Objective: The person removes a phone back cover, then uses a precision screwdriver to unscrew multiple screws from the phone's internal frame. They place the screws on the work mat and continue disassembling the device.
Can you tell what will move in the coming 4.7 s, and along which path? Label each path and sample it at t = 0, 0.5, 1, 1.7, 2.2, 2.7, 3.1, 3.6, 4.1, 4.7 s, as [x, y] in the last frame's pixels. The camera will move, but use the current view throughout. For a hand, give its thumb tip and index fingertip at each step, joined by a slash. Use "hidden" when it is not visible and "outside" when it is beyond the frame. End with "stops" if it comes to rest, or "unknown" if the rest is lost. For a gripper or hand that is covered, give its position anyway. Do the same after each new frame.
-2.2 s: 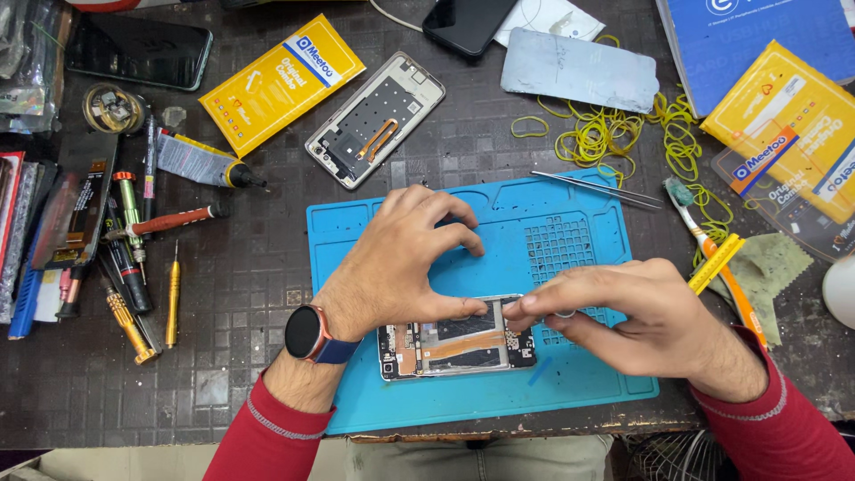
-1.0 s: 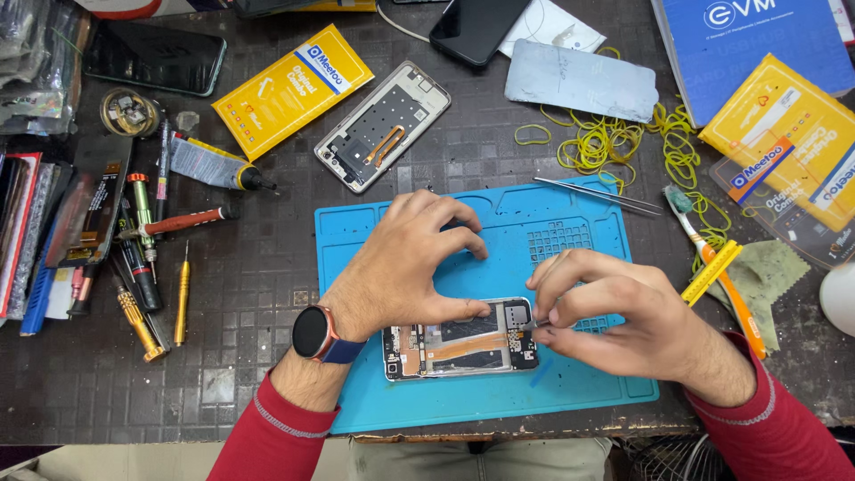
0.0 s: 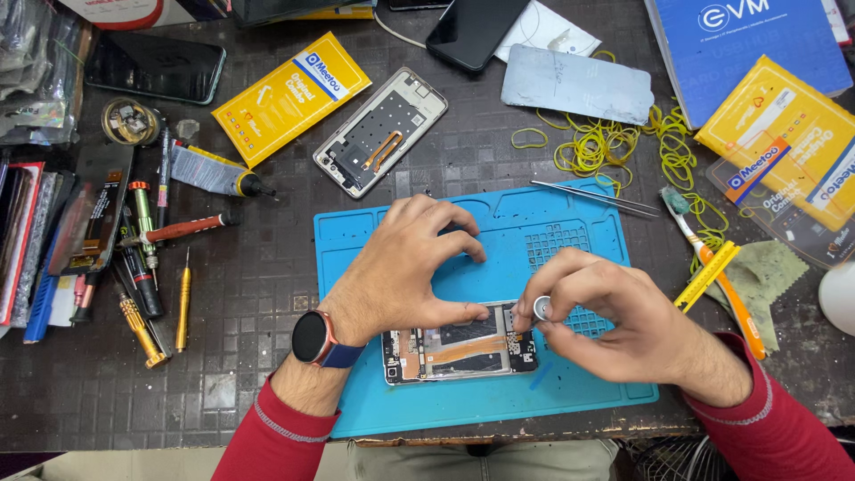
gray precision screwdriver: [536, 311] [537, 319] [562, 296] [563, 282] [562, 279] [549, 295] [549, 296] [539, 290] [558, 327] [568, 325]
left hand: [482, 316]/[474, 261] [479, 318]/[473, 263] [489, 350]/[494, 314] [482, 308]/[474, 299] [487, 317]/[479, 308] [442, 260]/[442, 253] [445, 266]/[445, 251] [485, 312]/[471, 282] [487, 327]/[478, 309] [504, 320]/[482, 309]
right hand: [542, 330]/[554, 309] [538, 339]/[558, 319] [571, 308]/[599, 276] [576, 284]/[615, 249] [579, 276]/[622, 242] [556, 303]/[572, 270] [555, 304]/[571, 271] [547, 319]/[559, 265] [540, 336]/[594, 323] [538, 341]/[605, 310]

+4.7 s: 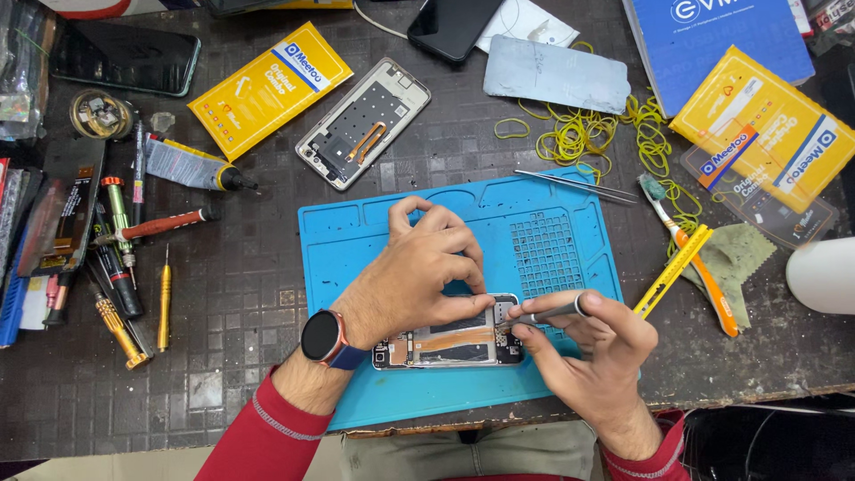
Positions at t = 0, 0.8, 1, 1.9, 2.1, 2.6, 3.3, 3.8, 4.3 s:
gray precision screwdriver: [550, 313] [527, 321] [525, 320] [530, 321] [532, 320] [536, 312] [530, 321] [541, 314] [560, 310]
right hand: [521, 329]/[585, 297] [513, 333]/[548, 305] [511, 335]/[549, 299] [512, 332]/[557, 302] [505, 337]/[564, 310] [524, 324]/[570, 292] [510, 337]/[552, 310] [527, 331]/[574, 299] [537, 316]/[607, 293]

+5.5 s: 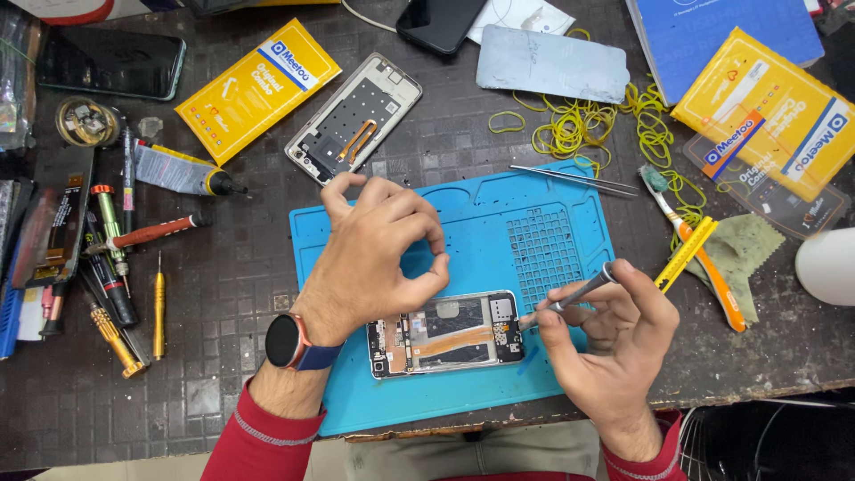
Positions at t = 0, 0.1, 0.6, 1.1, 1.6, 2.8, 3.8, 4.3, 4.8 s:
gray precision screwdriver: [572, 295] [571, 294] [561, 295] [566, 302] [562, 300] [530, 349] [529, 333] stops
left hand: [441, 259]/[428, 253] [437, 255]/[425, 250] [444, 248]/[436, 229] [472, 318]/[471, 297] [473, 318]/[469, 297] [474, 317]/[459, 299] stops
right hand: [546, 311]/[621, 262] [544, 312]/[618, 262] [540, 312]/[605, 264] [544, 309]/[609, 280] [542, 309]/[606, 279] [516, 351]/[548, 338] [513, 349]/[547, 323] [506, 347]/[544, 321] [510, 348]/[537, 320]

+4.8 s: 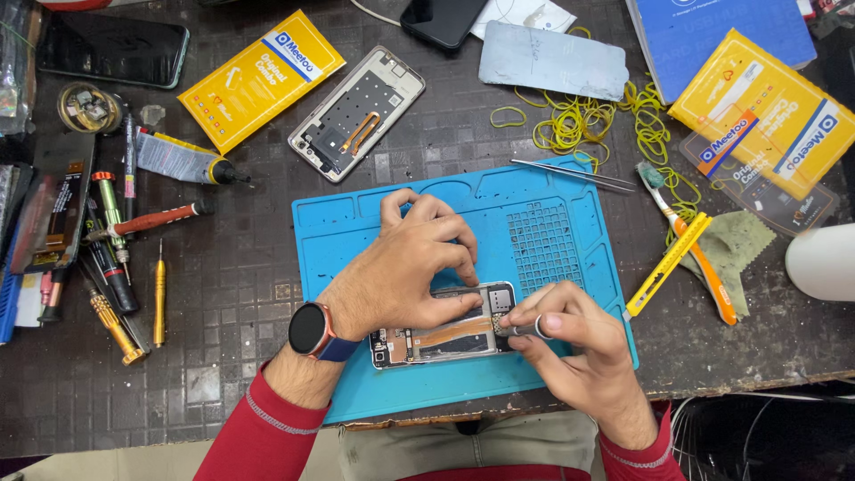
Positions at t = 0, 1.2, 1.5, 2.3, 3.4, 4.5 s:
gray precision screwdriver: [526, 329] [531, 328] [534, 350] [529, 335] [529, 333] [571, 323]
left hand: [470, 311]/[459, 294] [468, 310]/[455, 294] [469, 337]/[457, 325] [466, 314]/[453, 300] [467, 313]/[455, 296] [472, 320]/[464, 311]
right hand: [510, 342]/[538, 311] [520, 340]/[555, 311] [522, 361]/[560, 319] [510, 345]/[552, 318] [510, 351]/[557, 322] [548, 328]/[623, 287]

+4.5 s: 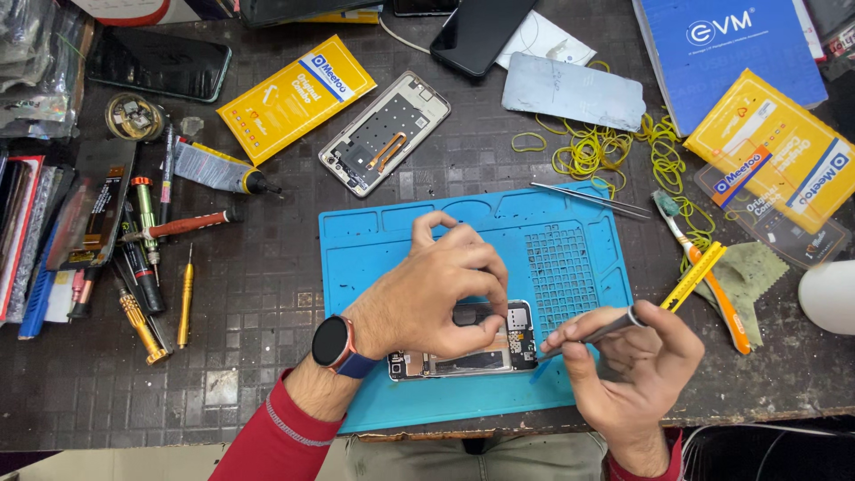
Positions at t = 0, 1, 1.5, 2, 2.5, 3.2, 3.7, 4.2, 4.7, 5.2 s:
gray precision screwdriver: [590, 335] [540, 364] [539, 362] [549, 347] [553, 346] [544, 360] [545, 358] [551, 354] stops
left hand: [493, 329]/[485, 319] [478, 286]/[478, 251] [478, 285]/[478, 250] [477, 280]/[479, 250] [478, 281]/[478, 251] stops
right hand: [566, 340]/[643, 301] [530, 371]/[565, 358] [522, 375]/[560, 358] [532, 358]/[573, 337] [545, 357]/[582, 329] [532, 362]/[563, 351] [534, 361]/[566, 343] [530, 368]/[578, 345] [535, 363]/[584, 341] [531, 358]/[579, 336]

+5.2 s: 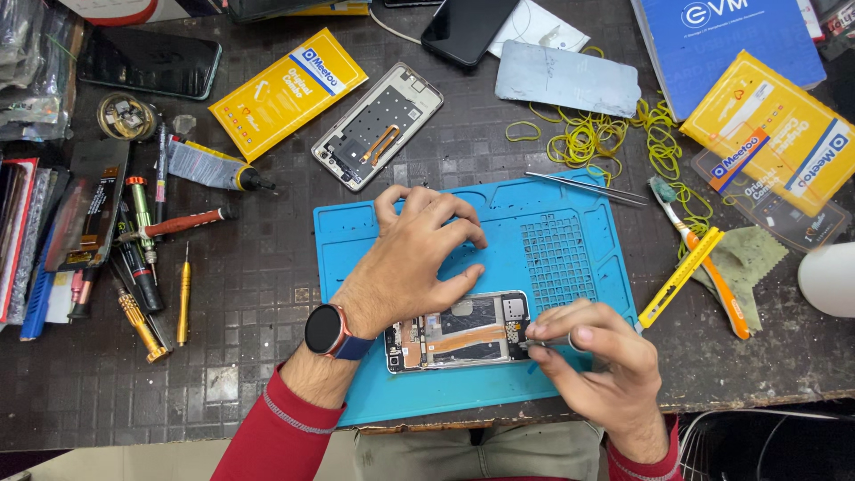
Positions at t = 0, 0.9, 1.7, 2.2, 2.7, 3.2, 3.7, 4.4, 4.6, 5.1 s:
gray precision screwdriver: [554, 342] [555, 334] [557, 339] [559, 338] [576, 329] [604, 326] [554, 334] [546, 363] [548, 357] [552, 355]
left hand: [477, 274]/[475, 250] [476, 275]/[475, 250] [477, 274]/[478, 249] [477, 276]/[477, 251] [491, 314]/[494, 288] [506, 336]/[494, 326] [473, 262]/[470, 253] [489, 320]/[483, 297] stops
right hand: [532, 350]/[579, 326] [546, 346]/[589, 316] [535, 353]/[585, 329] [547, 344]/[592, 312] [556, 340]/[627, 305] [576, 327]/[670, 309] [533, 351]/[582, 308] [542, 370]/[559, 353] [526, 375]/[561, 344] [541, 358]/[571, 334]

